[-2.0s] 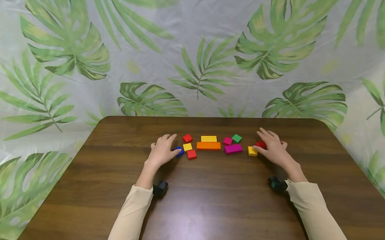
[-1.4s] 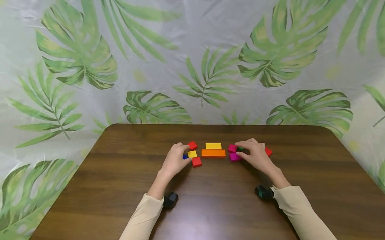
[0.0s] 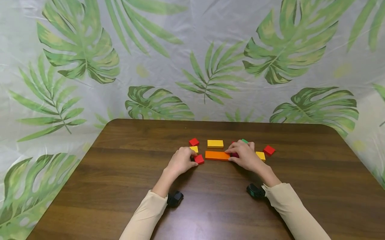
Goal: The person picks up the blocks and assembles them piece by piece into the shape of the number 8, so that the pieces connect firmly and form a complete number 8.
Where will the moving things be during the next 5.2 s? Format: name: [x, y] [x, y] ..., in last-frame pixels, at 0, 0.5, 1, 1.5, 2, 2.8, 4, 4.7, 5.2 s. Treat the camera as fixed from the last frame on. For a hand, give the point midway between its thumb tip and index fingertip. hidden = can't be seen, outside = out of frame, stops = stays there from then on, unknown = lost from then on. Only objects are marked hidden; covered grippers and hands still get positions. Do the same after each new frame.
long orange block: [217, 156] [220, 165] [219, 174] [219, 177] [219, 180] stops
red square block: [199, 159] [199, 160] [203, 163] [205, 167] [204, 170] stops
blue square block: [186, 154] [186, 154] [186, 154] [186, 154] [186, 154] [186, 154] [186, 155] [192, 160] [194, 161]
left hand: [200, 160] [200, 161] [204, 164] [206, 167] [205, 170] [205, 171] [189, 154] [193, 159] [195, 159]
right hand: [228, 156] [231, 165] [231, 174] [231, 177] [231, 180] stops

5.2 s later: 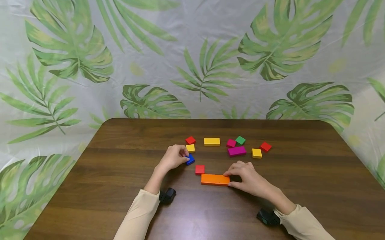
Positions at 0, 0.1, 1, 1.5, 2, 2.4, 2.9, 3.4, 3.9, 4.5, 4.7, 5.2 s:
blue square block: [190, 159] [191, 160] [196, 159] [199, 159] stops
left hand: [191, 158] [192, 158] [196, 159] [198, 159] [200, 158] [201, 159] [202, 159] [202, 159] [202, 159] [202, 159] [202, 164] [205, 174]

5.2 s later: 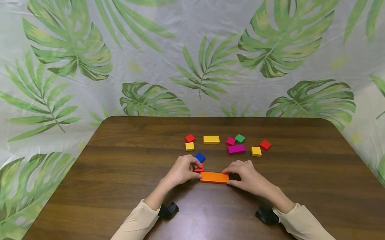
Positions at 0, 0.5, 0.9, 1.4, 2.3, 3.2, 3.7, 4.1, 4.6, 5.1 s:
yellow square block: [257, 151] [257, 151] [257, 151] [256, 151] [253, 155] [241, 163] [232, 167] [228, 168] stops
right hand: [226, 177] [243, 160] [261, 151] [261, 150] [257, 155] [245, 163] [236, 167] [232, 168] stops

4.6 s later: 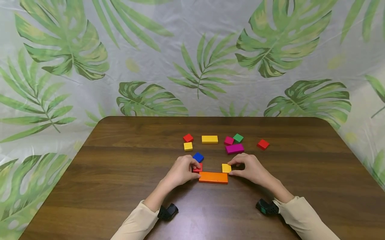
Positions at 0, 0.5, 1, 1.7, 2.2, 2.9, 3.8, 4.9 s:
red square block: [263, 144] [263, 144] [263, 144] [263, 144] [264, 143] [262, 145] [252, 157] [234, 158]
right hand: [231, 169] [231, 169] [231, 169] [247, 154] [263, 144] [263, 144] [255, 156] [238, 156]

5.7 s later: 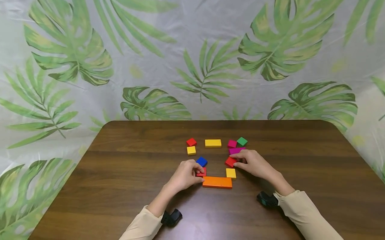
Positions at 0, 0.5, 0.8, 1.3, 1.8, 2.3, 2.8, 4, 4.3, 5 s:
right hand: [234, 160] [232, 160] [232, 160] [232, 162] [231, 161] [230, 160] [231, 158] [218, 139] [217, 141] [218, 144]

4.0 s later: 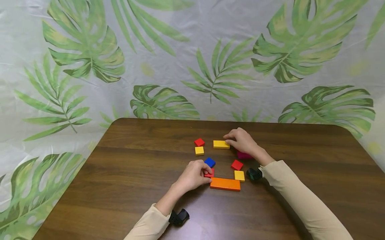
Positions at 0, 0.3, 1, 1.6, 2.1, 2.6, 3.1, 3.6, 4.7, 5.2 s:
yellow rectangular block: [221, 144] [222, 144] [222, 148] [223, 153] [222, 157] stops
right hand: [227, 140] [226, 142] [227, 145] [226, 151] [225, 154] [226, 156] [226, 158] [227, 156] [233, 157] [242, 173]

